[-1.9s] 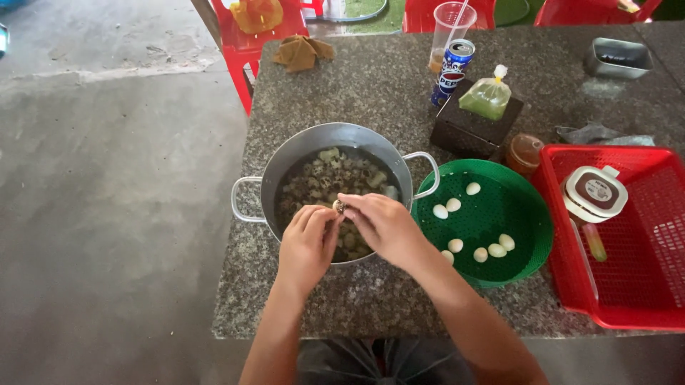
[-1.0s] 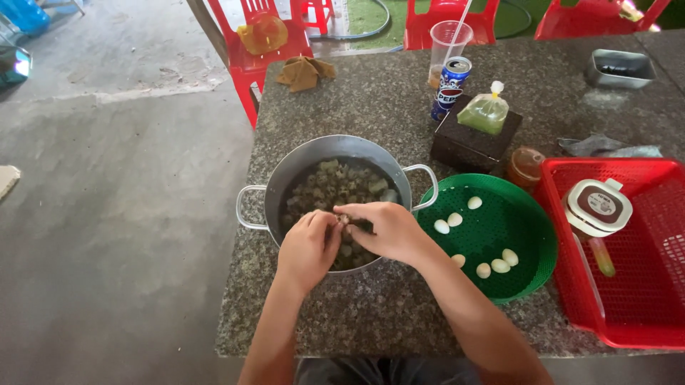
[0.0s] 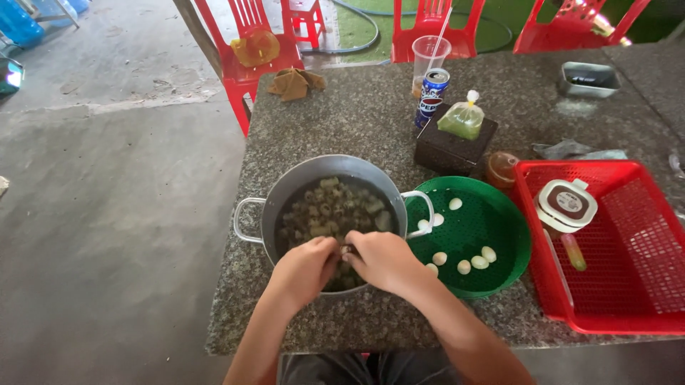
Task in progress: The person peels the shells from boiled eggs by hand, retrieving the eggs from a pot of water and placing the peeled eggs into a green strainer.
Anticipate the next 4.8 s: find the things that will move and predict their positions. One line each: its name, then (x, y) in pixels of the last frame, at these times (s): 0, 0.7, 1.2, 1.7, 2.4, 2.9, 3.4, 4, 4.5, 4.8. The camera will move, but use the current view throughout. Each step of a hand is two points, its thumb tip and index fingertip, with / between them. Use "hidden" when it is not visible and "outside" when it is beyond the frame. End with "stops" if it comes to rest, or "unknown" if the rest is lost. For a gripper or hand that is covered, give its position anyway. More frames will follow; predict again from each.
quail egg: (346, 250) (339, 243) (333, 241) (332, 243) (334, 253) hidden hidden hidden hidden (441, 232)
left hand: (333, 261)/(332, 260) (336, 261)/(332, 235) (333, 254)/(330, 236) (327, 259)/(322, 261) (323, 262)/(318, 259) (324, 248)/(323, 221) (347, 274)/(332, 266) (340, 280)/(334, 273) (338, 276)/(341, 262) (342, 254)/(325, 237)
right hand: (349, 259)/(349, 247) (345, 253)/(338, 229) (345, 253)/(336, 234) (346, 249)/(341, 245) (334, 263)/(335, 258) (367, 251)/(372, 255) (409, 227)/(411, 221) (441, 255)/(430, 243) (410, 247)/(409, 237) (340, 244)/(338, 241)

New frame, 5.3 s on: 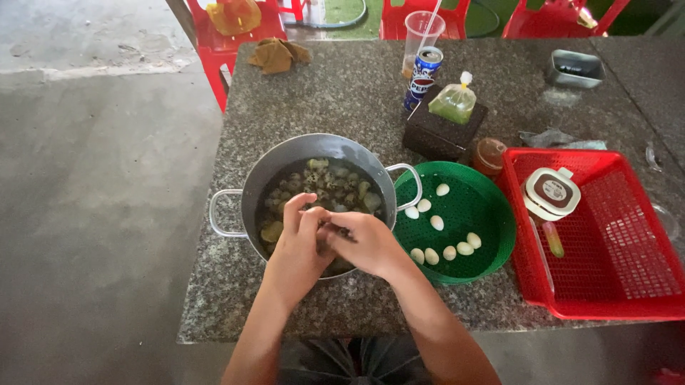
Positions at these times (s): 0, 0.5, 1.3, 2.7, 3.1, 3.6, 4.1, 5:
quail egg: (320, 227) (326, 214) (326, 217) (337, 228) (338, 231) (335, 238) (335, 244) (333, 227)
left hand: (332, 243)/(324, 218) (321, 227)/(319, 220) (321, 228)/(317, 229) (326, 242)/(331, 226) (326, 240)/(332, 227) (325, 244)/(323, 237) (327, 246)/(328, 244) (326, 231)/(324, 203)
right hand: (323, 235)/(320, 225) (329, 216)/(333, 211) (327, 217)/(327, 215) (335, 240)/(337, 216) (339, 243)/(338, 198) (337, 247)/(333, 232) (340, 251)/(334, 241) (334, 229)/(324, 215)

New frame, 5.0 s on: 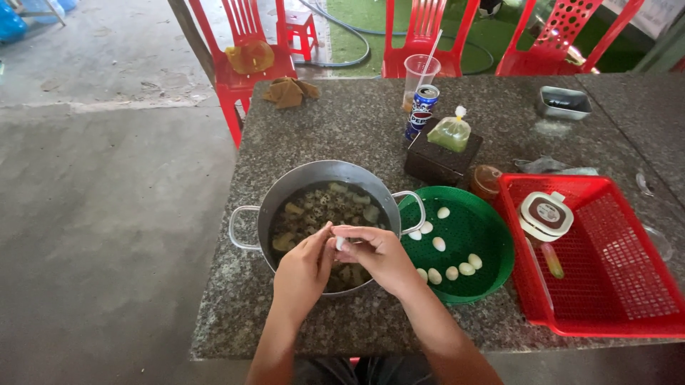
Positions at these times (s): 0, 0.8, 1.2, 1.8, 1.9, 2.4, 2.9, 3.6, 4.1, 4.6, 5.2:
quail egg: (340, 243) (336, 247) (324, 272) (329, 249) (330, 245) (335, 239) (332, 238) (326, 246) (338, 249) hidden hidden
left hand: (334, 247)/(332, 222) (327, 251)/(329, 246) (307, 254)/(311, 242) (322, 276)/(320, 279) (336, 260)/(323, 252) (324, 255)/(336, 234) (332, 251)/(330, 237) (323, 252)/(324, 248) (325, 253)/(325, 248) (311, 244)/(315, 218) (312, 240)/(315, 229)
right hand: (341, 245)/(332, 232) (337, 248)/(337, 231) (346, 230)/(340, 224) (341, 241)/(339, 234) (340, 240)/(337, 234) (342, 246)/(334, 218) (344, 245)/(334, 228) (329, 255)/(330, 242) (341, 263)/(329, 250) (354, 248)/(353, 234) (344, 262)/(348, 263)

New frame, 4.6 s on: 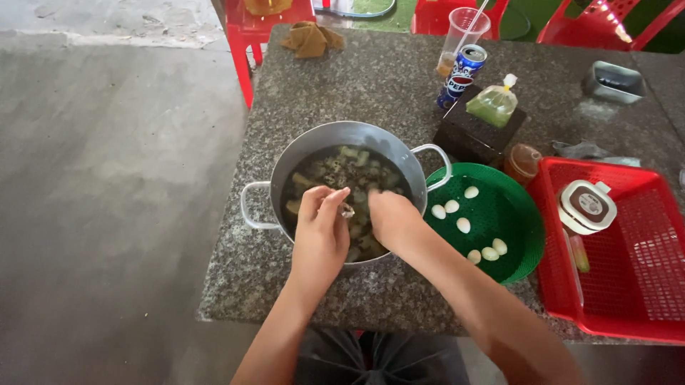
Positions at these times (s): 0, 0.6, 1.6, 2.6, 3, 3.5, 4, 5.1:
quail egg: hidden hidden (376, 224) (362, 207) (364, 210) (352, 224) (359, 215) (356, 219)
left hand: (337, 217)/(346, 190) (337, 212)/(343, 201) (395, 227)/(367, 232) (354, 221)/(354, 209) (352, 218)/(349, 220) (354, 242)/(346, 214) (353, 229)/(349, 231) (351, 232)/(351, 230)
right hand: (378, 223)/(377, 208) (366, 237)/(369, 238) (414, 282)/(407, 279) (365, 212)/(363, 199) (365, 213)/(361, 206) (359, 222)/(363, 225) (369, 213)/(360, 202) (364, 217)/(354, 207)

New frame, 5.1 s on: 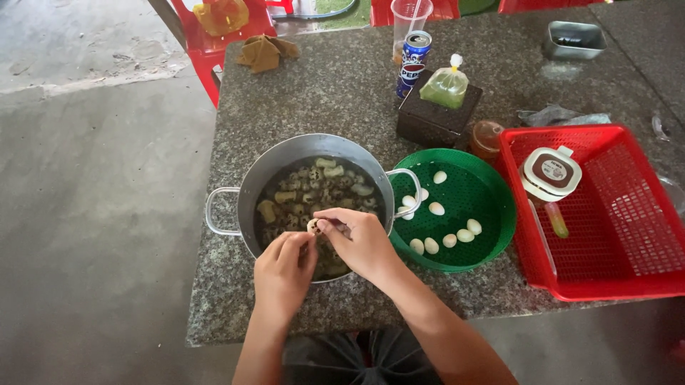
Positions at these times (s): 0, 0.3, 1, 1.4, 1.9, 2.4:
left hand: (312, 240)/(310, 238) (311, 239)/(311, 237) (311, 236)/(305, 222) (312, 235)/(308, 239) (313, 235)/(310, 237) (308, 241)/(305, 243)

